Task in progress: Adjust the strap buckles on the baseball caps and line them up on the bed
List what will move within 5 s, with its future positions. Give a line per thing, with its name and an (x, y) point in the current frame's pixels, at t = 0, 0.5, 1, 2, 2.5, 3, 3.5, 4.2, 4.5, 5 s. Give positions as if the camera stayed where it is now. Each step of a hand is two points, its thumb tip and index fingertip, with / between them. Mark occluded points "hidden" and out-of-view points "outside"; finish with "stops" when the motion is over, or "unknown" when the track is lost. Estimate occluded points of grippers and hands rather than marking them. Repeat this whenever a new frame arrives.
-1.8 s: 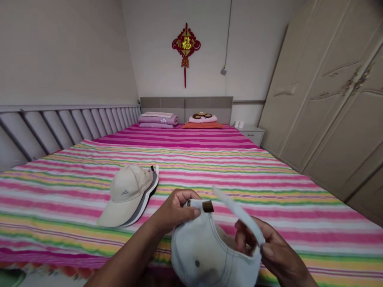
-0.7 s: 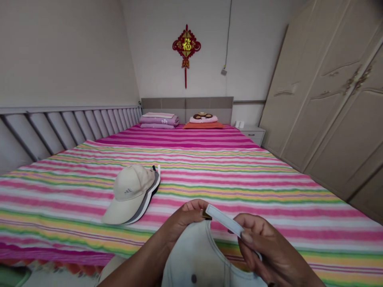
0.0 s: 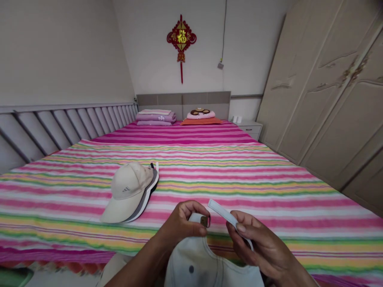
left hand: (208, 236)/(206, 215) (208, 225)/(207, 210) (210, 224)/(201, 211) (201, 213)/(202, 207) (205, 222)/(205, 210) (205, 222)/(203, 211) (204, 220)/(204, 209) stops
right hand: (235, 224)/(234, 232) (231, 223)/(228, 225) (226, 213)/(226, 223) (223, 219)/(229, 230) (218, 220)/(223, 229) (215, 215)/(220, 225) (211, 216)/(216, 226) (211, 213)/(214, 223) stops

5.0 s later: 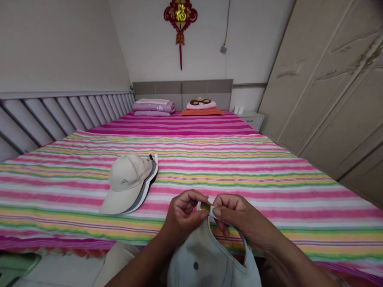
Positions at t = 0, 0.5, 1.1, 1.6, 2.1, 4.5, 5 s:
light blue baseball cap: (208, 257) (207, 257) (206, 258) (206, 262) (209, 265) hidden (233, 223)
left hand: (207, 212)/(205, 201) (210, 213)/(208, 203) (204, 206)/(201, 198) (194, 198)/(202, 196) (204, 217)/(203, 219) unknown
right hand: (214, 207)/(218, 218) (214, 204)/(218, 218) (211, 206)/(218, 215) (210, 207)/(217, 216) (216, 216)/(221, 223) unknown

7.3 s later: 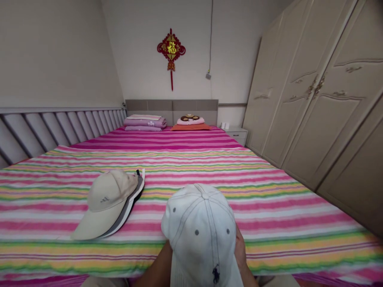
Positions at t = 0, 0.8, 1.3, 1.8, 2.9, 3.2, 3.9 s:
light blue baseball cap: (202, 237) (237, 211) (254, 199) (259, 190) (263, 197) stops

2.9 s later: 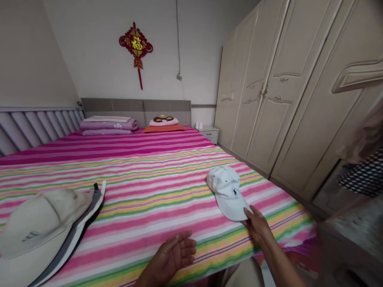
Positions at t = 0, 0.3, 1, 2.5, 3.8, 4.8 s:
beige baseball cap: (39, 231) (39, 231) (39, 231) (23, 234) (141, 258) outside
left hand: (180, 235)/(190, 234) (180, 236)/(189, 235) (135, 264)/(145, 259) outside outside outside
right hand: (243, 208)/(249, 205) (244, 222)/(249, 226) (186, 260)/(191, 265) unknown

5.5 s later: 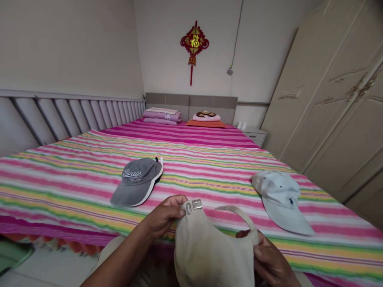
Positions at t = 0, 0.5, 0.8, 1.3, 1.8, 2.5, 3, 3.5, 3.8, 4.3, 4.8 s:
beige baseball cap: (214, 252) (198, 265) (198, 261) (197, 256) (193, 266) (194, 270) (195, 270) (196, 270) (197, 271) (196, 272) (197, 274)
left hand: (186, 213)/(186, 210) (187, 216)/(188, 218) (187, 216)/(193, 217) (186, 222)/(194, 210) (194, 222)/(197, 216) (191, 226)/(196, 214) (196, 227)/(199, 215) (197, 231)/(198, 215) (199, 233)/(198, 216) (200, 234)/(200, 218) (204, 238)/(202, 222)
right hand: (254, 251)/(242, 238) (252, 266)/(231, 249) (241, 266)/(230, 244) (243, 234)/(232, 239) (242, 231)/(232, 240) (227, 220)/(223, 227) (213, 222)/(220, 239) (210, 225)/(215, 240) (210, 228)/(216, 245) (207, 226)/(211, 241) (209, 226)/(214, 239)

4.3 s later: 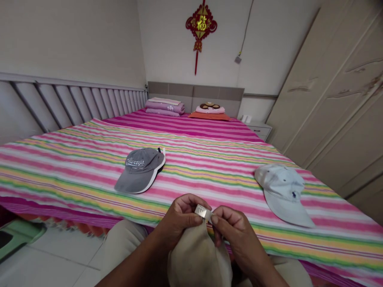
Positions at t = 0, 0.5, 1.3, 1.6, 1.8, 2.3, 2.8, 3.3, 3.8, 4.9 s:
beige baseball cap: (199, 255) (199, 257) (200, 258) (200, 261) (200, 261) (200, 262) (200, 265) stops
left hand: (203, 221)/(203, 206) (207, 225)/(205, 209) (205, 225)/(205, 210) (207, 230)/(207, 215) (206, 230)/(208, 216) (204, 230)/(204, 216) (207, 229)/(206, 216) (206, 232)/(207, 220) (205, 231)/(208, 222) (207, 226)/(207, 225)
right hand: (210, 214)/(214, 228) (212, 213)/(217, 226) (216, 216)/(219, 227) (213, 217)/(216, 225) (211, 217)/(214, 224) (212, 218)/(214, 225) (213, 219)/(214, 226) (210, 222)/(213, 226) (213, 218)/(216, 220) (210, 224)/(214, 227)

